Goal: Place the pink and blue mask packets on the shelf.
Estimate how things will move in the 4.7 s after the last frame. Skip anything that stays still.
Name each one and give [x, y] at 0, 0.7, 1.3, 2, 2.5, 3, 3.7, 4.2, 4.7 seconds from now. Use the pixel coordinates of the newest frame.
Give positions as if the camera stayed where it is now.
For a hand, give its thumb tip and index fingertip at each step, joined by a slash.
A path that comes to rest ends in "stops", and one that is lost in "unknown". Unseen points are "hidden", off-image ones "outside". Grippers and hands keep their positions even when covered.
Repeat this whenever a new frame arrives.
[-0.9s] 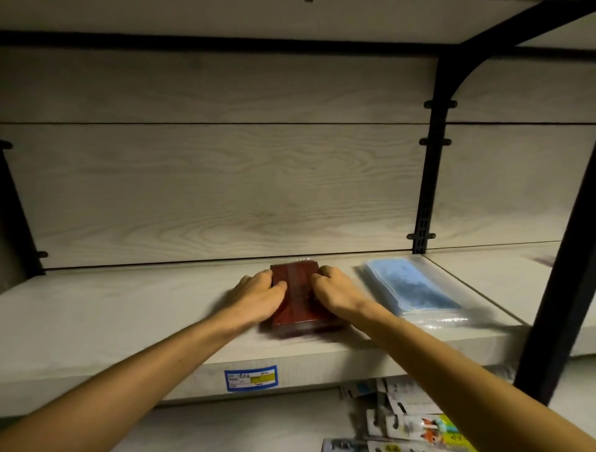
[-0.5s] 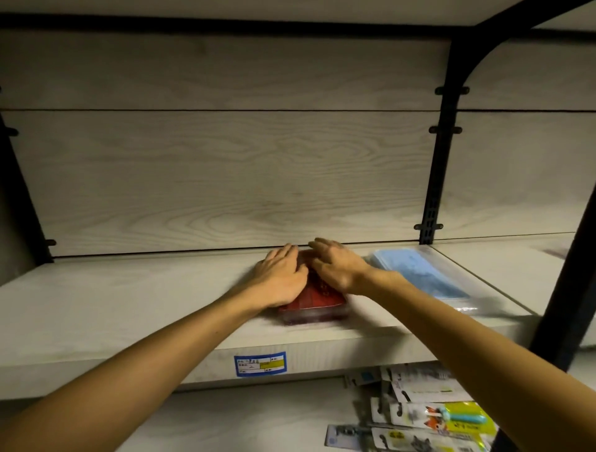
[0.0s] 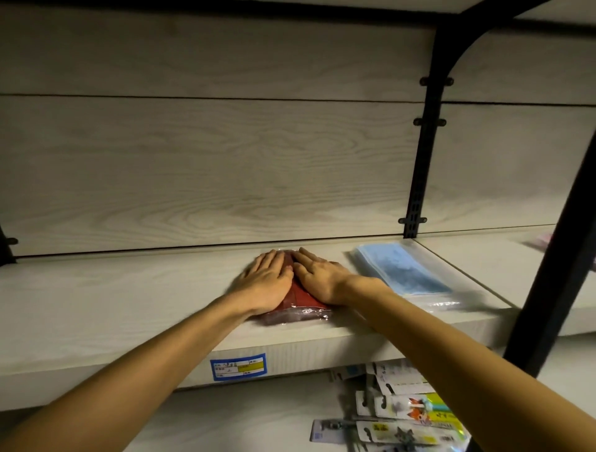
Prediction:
red mask packet: [295, 290] [289, 282] [294, 279] [292, 273] stops
pink patterned mask packet: hidden outside outside outside outside outside outside [562, 256] [524, 258]
left hand: [287, 264]/[279, 247] [279, 273]/[268, 259] [284, 275]/[268, 258] [453, 327]/[409, 282] outside outside/[595, 273] outside/[582, 261] [589, 256]/[544, 255] [564, 256]/[518, 252]
right hand: [293, 263]/[291, 249] [300, 269]/[313, 269] [309, 267]/[320, 264] [515, 343]/[497, 293] outside outside outside outside outside/[595, 254]

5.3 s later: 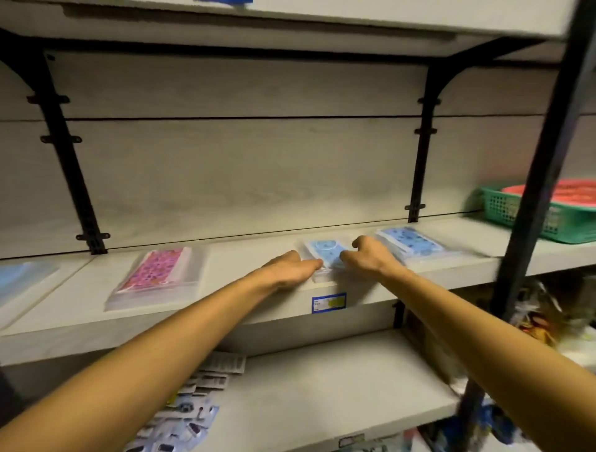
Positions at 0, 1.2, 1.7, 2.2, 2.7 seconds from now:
blue patterned mask packet: [329, 254] [289, 261] [284, 263] stops
left hand: [319, 258]/[301, 258] [281, 266]/[268, 272] [279, 263]/[268, 253] [392, 248]/[371, 253] [408, 242]/[389, 250]
right hand: [344, 252]/[353, 248] [319, 261]/[318, 264] [342, 251]/[342, 240] [438, 230]/[450, 229] [437, 238]/[440, 247]

